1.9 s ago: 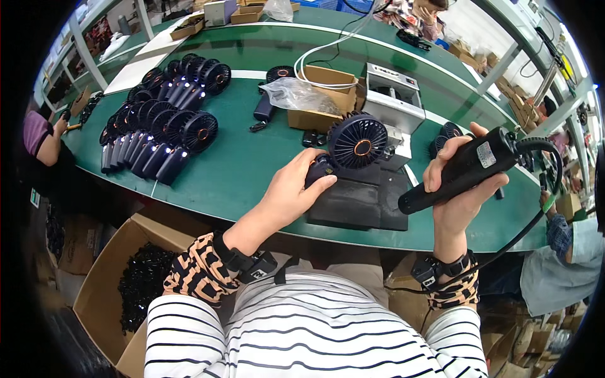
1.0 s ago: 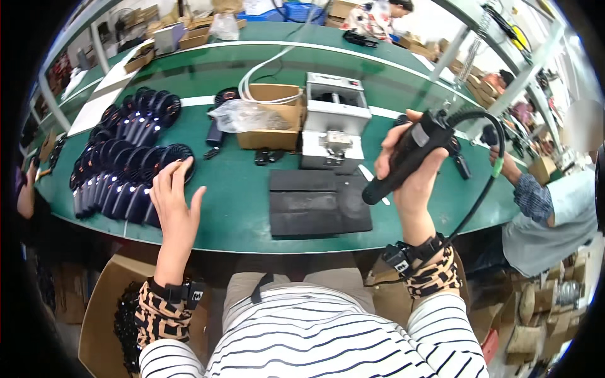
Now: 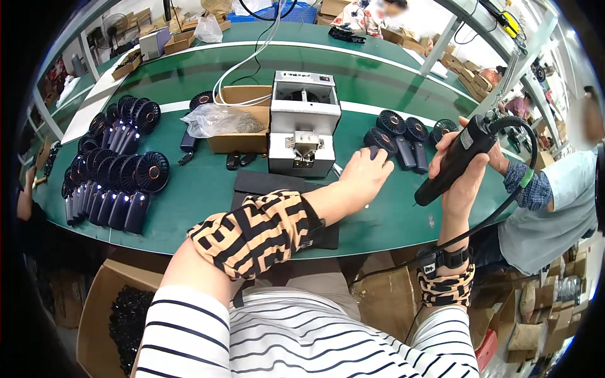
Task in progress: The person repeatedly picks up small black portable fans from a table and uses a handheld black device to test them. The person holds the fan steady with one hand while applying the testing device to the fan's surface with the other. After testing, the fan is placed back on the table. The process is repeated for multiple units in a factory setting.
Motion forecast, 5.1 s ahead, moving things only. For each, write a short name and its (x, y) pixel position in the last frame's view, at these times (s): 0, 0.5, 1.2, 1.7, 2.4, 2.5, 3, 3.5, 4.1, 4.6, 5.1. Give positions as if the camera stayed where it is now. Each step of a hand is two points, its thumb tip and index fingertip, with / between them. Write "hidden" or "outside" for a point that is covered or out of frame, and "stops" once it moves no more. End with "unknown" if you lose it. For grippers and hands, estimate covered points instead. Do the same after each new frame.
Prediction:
black electric screwdriver: (456, 161) (407, 135) (332, 95) (333, 95) (345, 136) (347, 137) (343, 134) (338, 101) (351, 163) (353, 185) (400, 166)
dark handheld fan: (376, 149) (299, 216) (300, 204) (303, 204) (305, 205) (304, 205) (306, 204) (308, 204) (305, 205) (306, 205) (291, 179)
left hand: (372, 178)/(381, 170) (270, 228)/(272, 213) (295, 219)/(295, 191) (299, 218)/(297, 190) (301, 217)/(299, 190) (300, 216)/(298, 190) (301, 216)/(299, 189) (301, 216)/(298, 189) (299, 215)/(298, 187) (300, 218)/(301, 185) (283, 206)/(273, 184)
right hand: (492, 157)/(459, 117) (452, 123)/(406, 82) (355, 78)/(329, 48) (356, 79)/(330, 47) (378, 137)/(339, 86) (382, 140)/(337, 92) (375, 132)/(336, 82) (367, 88)/(335, 49) (389, 180)/(348, 105) (396, 215)/(339, 133) (469, 178)/(404, 98)

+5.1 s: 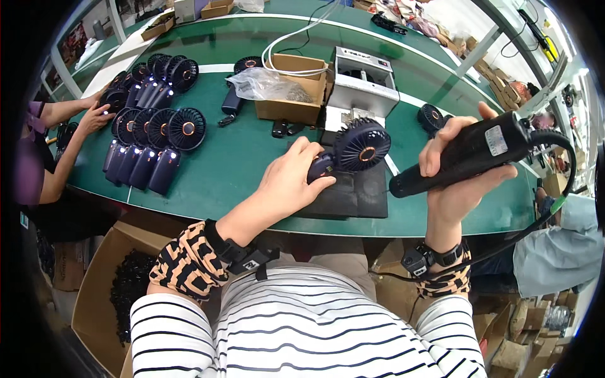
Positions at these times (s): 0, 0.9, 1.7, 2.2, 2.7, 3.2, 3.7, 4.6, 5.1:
black electric screwdriver: (461, 156) (413, 154) (413, 152) (409, 149) (404, 131) (403, 30) stops
dark handheld fan: (350, 152) (185, 146) (181, 148) (179, 148) (176, 147) (172, 151) (172, 151) hidden hidden
left hand: (330, 180)/(323, 156) (189, 174)/(171, 158) (181, 171)/(160, 160) unknown
right hand: (524, 176)/(474, 97) (467, 154)/(429, 105) (464, 149)/(429, 104) (460, 146)/(426, 103) (454, 128)/(428, 86) (278, 140)/(287, 86) (206, 199)/(167, 169) (412, 216)/(461, 198) (427, 143)/(442, 129)

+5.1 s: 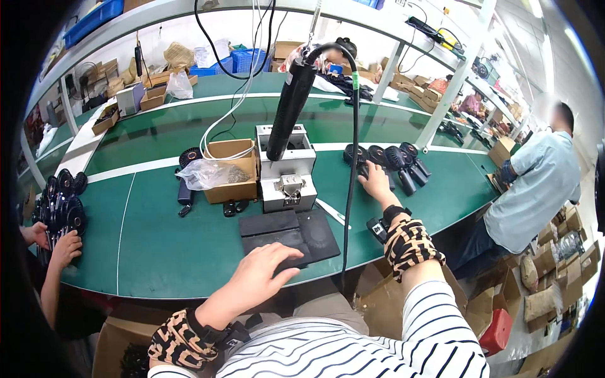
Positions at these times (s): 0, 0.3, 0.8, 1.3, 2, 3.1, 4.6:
black electric screwdriver: (291, 106) (291, 106) (291, 106) (329, 104) (311, 137) (328, 180) (339, 191)
dark handheld fan: (358, 161) (372, 162) (326, 216) (304, 235) (303, 229) (300, 231) (297, 231)
left hand: (295, 271)/(296, 256) (325, 231)/(322, 209) (311, 242)/(311, 219) (293, 252)/(288, 224) (297, 248)/(290, 223) stops
right hand: (360, 176)/(370, 159) (367, 172)/(369, 164) (377, 181)/(378, 163) (321, 91)/(326, 80) (334, 120)/(300, 103) (359, 176)/(307, 156) (374, 194)/(322, 157)

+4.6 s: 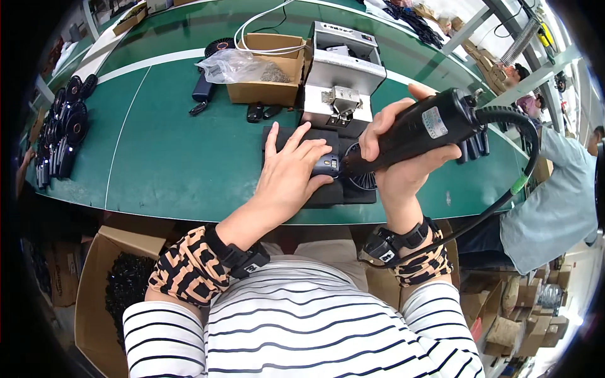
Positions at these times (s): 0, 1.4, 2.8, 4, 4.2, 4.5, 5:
black electric screwdriver: (412, 132) (436, 145) (488, 158) (380, 54) (391, 69) (396, 95) (396, 124)
dark handheld fan: (340, 167) (119, 108) (76, 145) stops
dark handheld fan: hidden hidden (443, 111) (341, 163) (341, 167) (338, 169) (334, 167)
left hand: (325, 180)/(329, 148) (128, 129)/(119, 119) (425, 140)/(429, 131) (319, 181)/(320, 150) stops
right hand: (471, 161)/(404, 81) (488, 155)/(444, 96) (517, 168)/(492, 125) (429, 44)/(382, 6) (444, 64)/(387, 15) (448, 108)/(390, 42) (445, 146)/(375, 78)

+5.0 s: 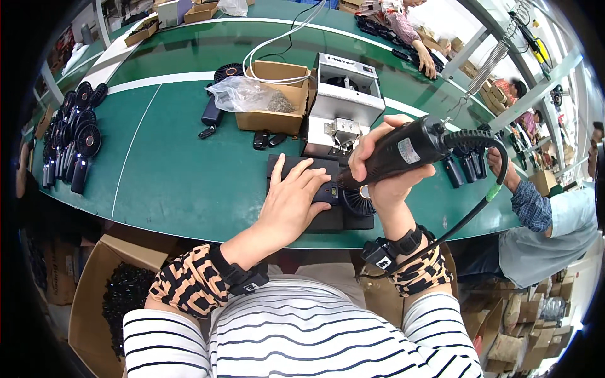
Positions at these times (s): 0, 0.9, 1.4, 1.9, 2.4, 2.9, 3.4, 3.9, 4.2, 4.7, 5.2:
black electric screwdriver: (397, 153) (408, 114) (389, 90) (408, 153) (405, 173) (445, 162) (415, 162) (419, 161) (438, 157) (514, 192) (501, 190)
dark handheld fan: (340, 194) (341, 192) (342, 192) (341, 193) (339, 194) (340, 182) (260, 134) (96, 145) stops
left hand: (324, 207)/(327, 178) (324, 206)/(326, 178) (325, 206)/(327, 177) (325, 204)/(328, 175) (324, 206)/(330, 176) (319, 200)/(321, 172) (251, 165)/(243, 154) (99, 165)/(87, 155) (186, 125)/(191, 104) (446, 193)/(450, 188) (454, 176)/(462, 168)
right hand: (440, 174)/(379, 111) (458, 131)/(409, 60) (431, 88)/(389, 54) (454, 180)/(402, 95) (447, 205)/(388, 124) (508, 190)/(449, 101) (469, 174)/(421, 109) (464, 170)/(428, 116) (474, 162)/(440, 115) (536, 201)/(520, 163) (519, 203)/(501, 165)

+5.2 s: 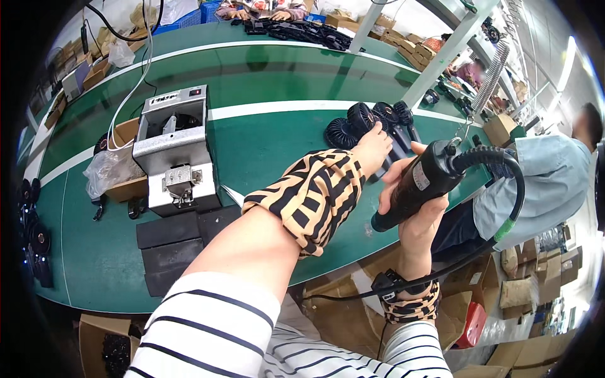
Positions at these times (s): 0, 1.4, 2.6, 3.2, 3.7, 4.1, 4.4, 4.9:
black electric screwdriver: (418, 184) (140, 132) (167, 204) (135, 142) (146, 225) (166, 237) (159, 239) (143, 250)
dark handheld fan: (369, 128) (148, 281) (151, 275) (151, 274) (155, 276) (151, 277) (139, 281) (134, 286)
left hand: (376, 161)/(385, 147) (189, 266)/(181, 239) (201, 259)/(189, 231) (202, 260)/(190, 231) (200, 258)/(188, 230) (200, 259)/(189, 230) (204, 265)/(189, 236) (205, 267)/(197, 260)
right hand: (451, 203)/(414, 140) (122, 111)/(145, 78) (172, 228)/(164, 141) (121, 146)/(146, 69) (137, 288)/(146, 132) (169, 287)/(167, 156) (158, 300)/(158, 149) (142, 324)/(138, 155)

